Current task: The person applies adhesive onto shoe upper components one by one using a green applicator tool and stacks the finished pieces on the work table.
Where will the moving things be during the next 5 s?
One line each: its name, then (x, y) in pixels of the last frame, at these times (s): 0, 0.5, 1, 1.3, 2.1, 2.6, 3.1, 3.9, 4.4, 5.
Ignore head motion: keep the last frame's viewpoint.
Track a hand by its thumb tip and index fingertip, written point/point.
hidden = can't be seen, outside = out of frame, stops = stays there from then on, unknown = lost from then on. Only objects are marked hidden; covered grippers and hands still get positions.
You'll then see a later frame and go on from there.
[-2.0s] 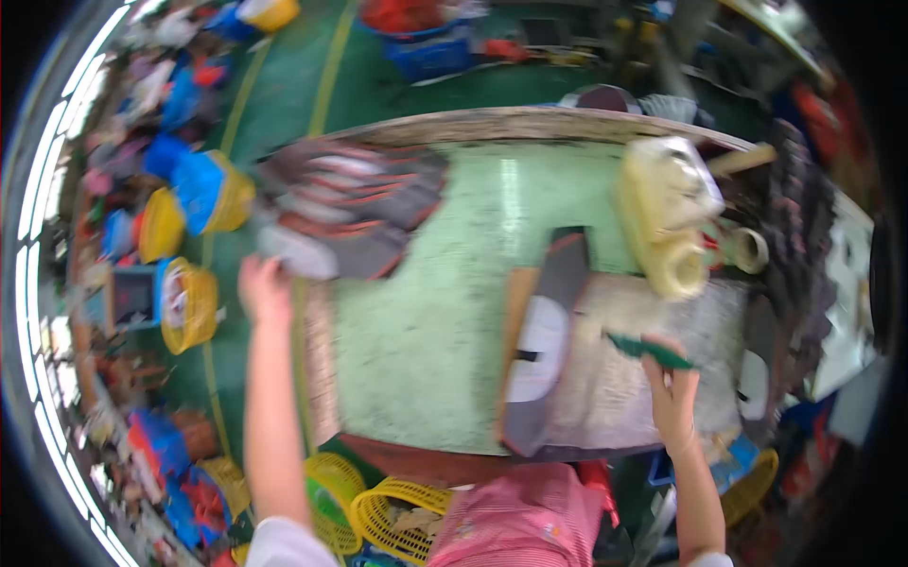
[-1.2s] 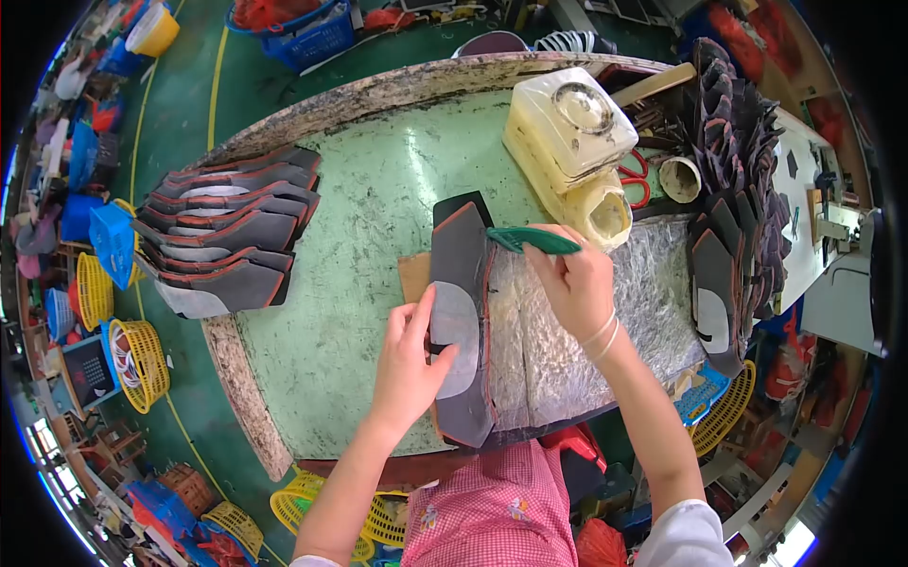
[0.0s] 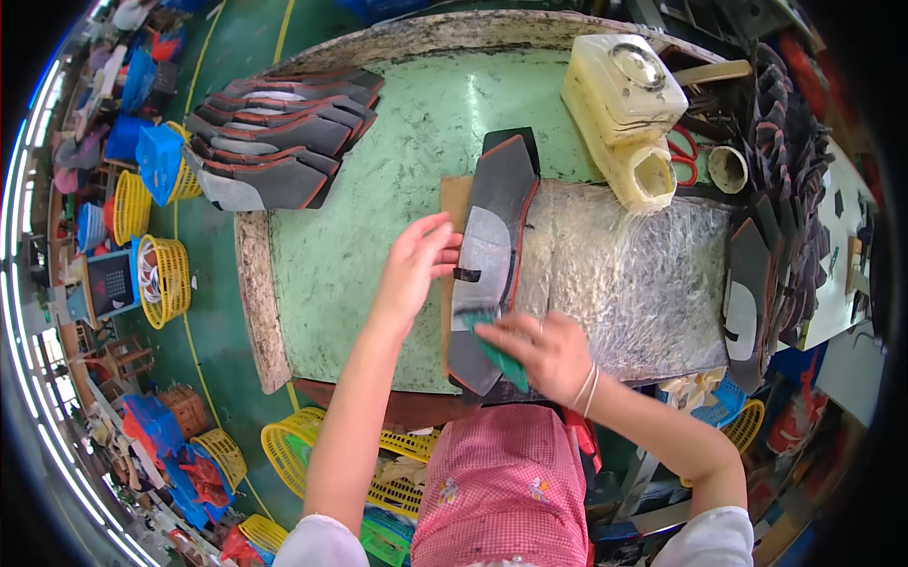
green glue brush: (497, 350) (623, 322) (667, 289) (667, 289) (667, 289) (667, 289) (667, 289) (659, 292) (669, 289) (674, 216)
gray shoe upper with orange trim: (491, 258) (344, 304) (247, 214) (257, 211) (262, 193) stops
gray shoe upper with orange trim: hidden hidden hidden hidden (667, 342) (643, 382) (631, 413) (493, 269) (393, 293) (410, 234)
left hand: (441, 222)/(447, 214) (302, 303)/(324, 250) (192, 229)/(192, 219) (207, 220)/(216, 212) (554, 386)/(557, 323) (640, 399)/(644, 333) (619, 471)/(620, 414) (503, 271)/(476, 216) (347, 283)/(395, 227) (411, 218)/(396, 164)
right hand: (514, 354)/(486, 330) (627, 328)/(630, 320) (678, 322)/(668, 347) (754, 320)/(767, 312) (713, 370)/(728, 347) (635, 390)/(675, 358) (681, 450)/(700, 373) (678, 310)/(693, 280) (675, 302)/(682, 288) (686, 206)/(679, 216)

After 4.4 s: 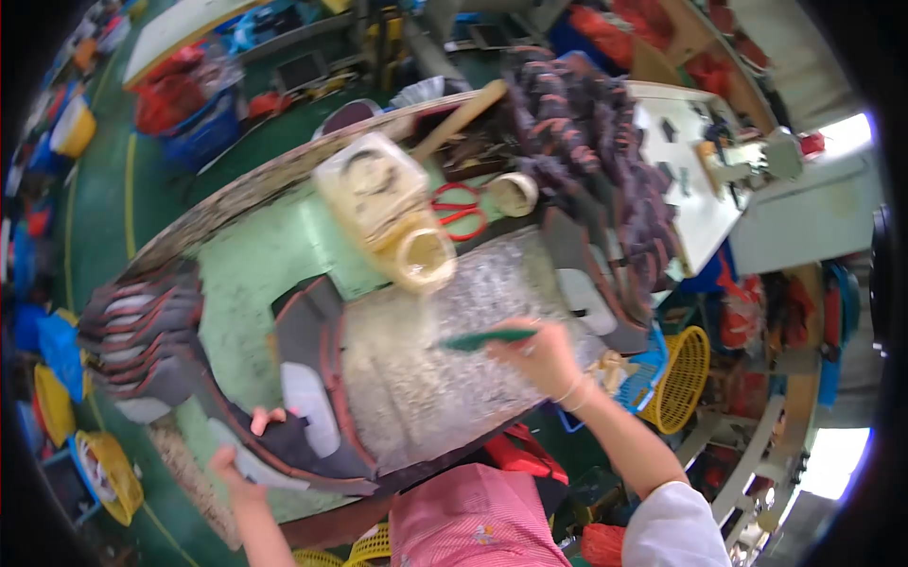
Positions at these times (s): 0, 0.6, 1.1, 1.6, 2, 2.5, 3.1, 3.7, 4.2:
green glue brush: (485, 339) (457, 280) (336, 346) (378, 434) (377, 431) (391, 455) (380, 490) (398, 382) (440, 283)
gray shoe upper with orange trim: (263, 447) (246, 406) (314, 394) (314, 397) (314, 397) (314, 397) (313, 401) (162, 412) (156, 409)
left hand: (226, 453)/(241, 399) (235, 400)/(215, 359) (290, 369)/(274, 353) (290, 369)/(276, 355) (286, 372)/(276, 356) (288, 368)/(273, 352) (280, 414)/(278, 380) (139, 444)/(127, 431) (277, 416)/(262, 389)
right hand: (490, 352)/(491, 336) (456, 271)/(457, 281) (339, 344)/(330, 330) (392, 439)/(366, 428) (382, 432)/(366, 424) (408, 465)/(387, 459) (393, 475)/(352, 472) (399, 390)/(386, 381) (416, 304)/(412, 290)

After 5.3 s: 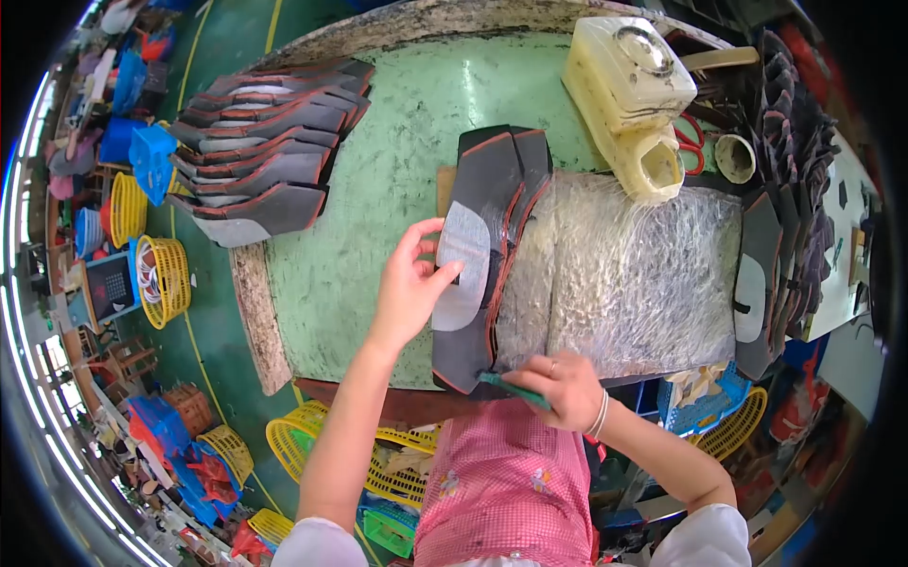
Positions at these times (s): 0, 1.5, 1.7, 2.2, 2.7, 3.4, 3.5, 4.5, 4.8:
green glue brush: (515, 388) (454, 263) (467, 260) (700, 166) (622, 157) (508, 379) (528, 351) (621, 318) (634, 303)
gray shoe upper with orange trim: (471, 262) (439, 276) (247, 311) (252, 233) stops
gray shoe upper with orange trim: hidden (492, 256) (492, 256) (492, 256) (492, 256) (492, 256) (492, 256) (493, 263) (294, 314)
left hand: (460, 268)/(446, 225) (396, 320)/(390, 274) (226, 324)/(209, 289) (204, 280)/(191, 267) (467, 261)/(473, 221) (469, 260)/(469, 218) (472, 262)/(469, 220) (491, 240)/(489, 247) (264, 325)/(270, 307)
right hand: (531, 384)/(513, 363) (547, 275)/(535, 257) (543, 273)/(535, 260) (686, 207)/(688, 194) (595, 224)/(596, 204) (531, 368)/(514, 354) (531, 357)/(523, 335) (618, 322)/(617, 314) (638, 306)/(636, 306)

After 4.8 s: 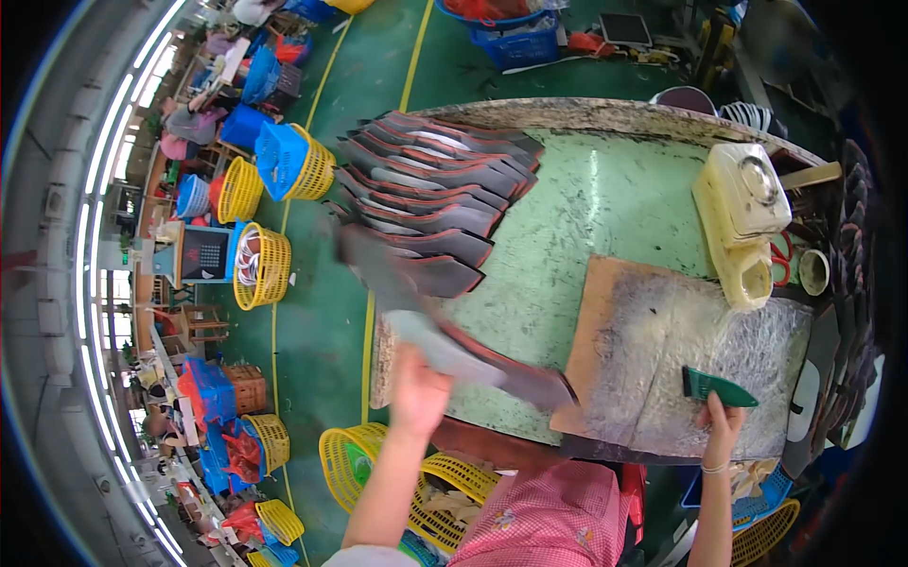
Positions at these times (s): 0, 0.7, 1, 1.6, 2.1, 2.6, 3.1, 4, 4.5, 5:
green glue brush: (718, 388) (774, 394) (774, 394) (774, 394) (774, 394) (754, 403) (747, 298) (762, 339) (699, 308) (648, 398)
gray shoe upper with orange trim: (447, 347) (404, 291) stops
gray shoe upper with orange trim: (809, 393) (809, 393) (807, 375) (750, 428) (594, 358) (586, 353) (579, 359) (480, 350) (596, 349) (592, 349)
left hand: (419, 349)/(429, 336) (348, 297)/(361, 294) (339, 302)/(341, 292) (666, 484)/(684, 422) (625, 319)/(621, 287) (592, 355)/(583, 310) (579, 358)/(569, 332) (455, 333)/(464, 301) (599, 318)/(592, 294) (597, 319)/(590, 295)
right hand: (716, 396)/(714, 396) (815, 420)/(824, 418) (798, 417)/(829, 403) (733, 501)/(774, 454) (614, 485)/(610, 476) (749, 423)/(759, 410) (753, 320)/(745, 301) (777, 339)/(772, 345) (681, 332)/(682, 314) (628, 415)/(624, 397)

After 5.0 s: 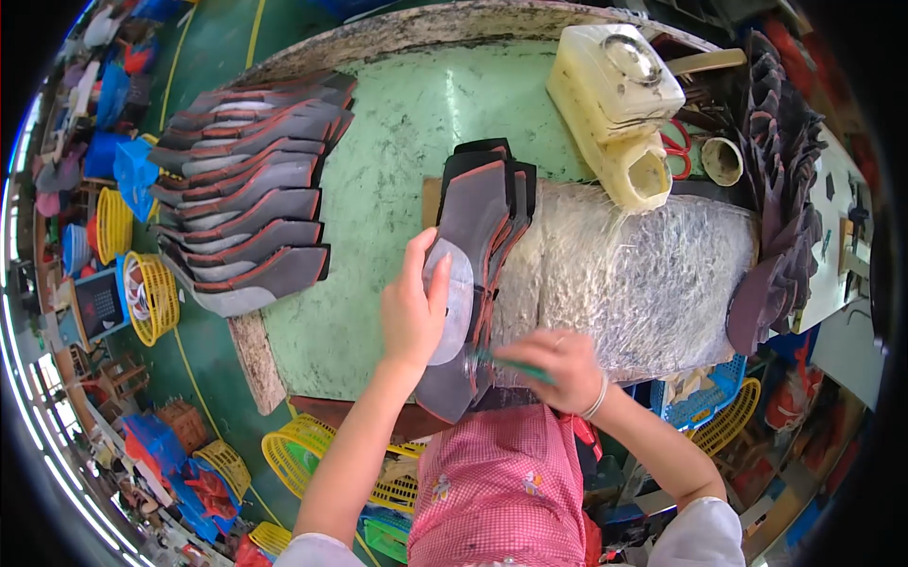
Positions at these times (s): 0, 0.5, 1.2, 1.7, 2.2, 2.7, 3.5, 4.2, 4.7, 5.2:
green glue brush: (511, 366) (508, 439) (428, 477) (438, 395) (686, 184) (554, 240) (455, 432) (401, 469) (453, 363) (451, 338)
gray shoe upper with orange trim: (457, 291) (457, 291) (453, 297) (237, 337) (241, 302) stops
gray shoe upper with orange trim: (453, 296) (453, 296) (453, 296) (453, 296) (453, 296) (453, 296) (453, 296) (452, 299) (284, 392) (224, 370)
left hand: (446, 259)/(431, 233) (447, 258)/(430, 232) (415, 284)/(433, 274) (214, 367)/(199, 349) (293, 321)/(274, 296) (441, 313)/(427, 274) (446, 310)/(427, 274) (426, 298)/(431, 279) (261, 411)/(232, 371) (206, 398)/(171, 382)
right hand: (519, 362)/(505, 345) (519, 411)/(499, 392) (495, 409)/(455, 396) (528, 317)/(514, 302) (671, 197)/(672, 181) (542, 273)/(538, 256) (506, 418)/(478, 398) (485, 413)/(447, 402) (542, 302)/(527, 283) (543, 298)/(531, 276)

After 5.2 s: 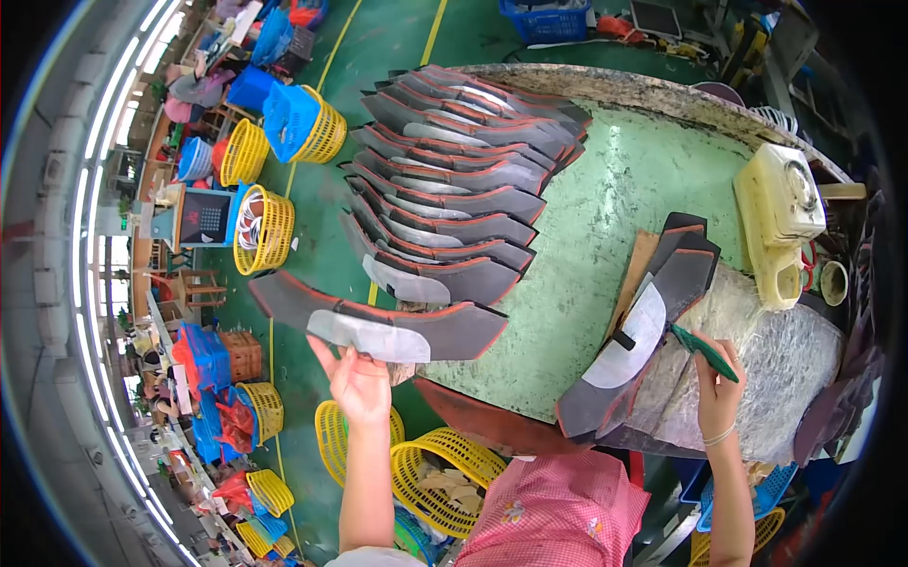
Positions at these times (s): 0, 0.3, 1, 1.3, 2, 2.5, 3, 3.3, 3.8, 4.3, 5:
green glue brush: (704, 352) (724, 350) (734, 317) (713, 322) (651, 405) (707, 353) (709, 359) (708, 357) (713, 351) (787, 333) (734, 282)
gray shoe upper with orange trim: (376, 329) (401, 300) (415, 297) stops
gray shoe upper with orange trim: (636, 337) (636, 337) (636, 337) (636, 337) (636, 337) (636, 337) (600, 336) (463, 387) (377, 344) (406, 326) (451, 312)
left hand: (352, 348)/(312, 318) (370, 317)/(354, 298) (617, 345)/(623, 311) (618, 344)/(624, 310) (614, 338)/(623, 311) (617, 308)/(629, 310) (592, 342)/(603, 335) (429, 399)/(473, 341) (340, 352)/(336, 335) (348, 325)/(349, 317) (631, 346)/(637, 302)
right hand: (700, 356)/(699, 336) (726, 357)/(726, 341) (711, 336)/(715, 321) (706, 337)/(707, 332) (649, 412)/(646, 392) (696, 356)/(696, 334) (703, 370)/(700, 354) (706, 363)/(704, 350) (709, 357)/(708, 349) (781, 338)/(784, 330) (721, 303)/(724, 289)

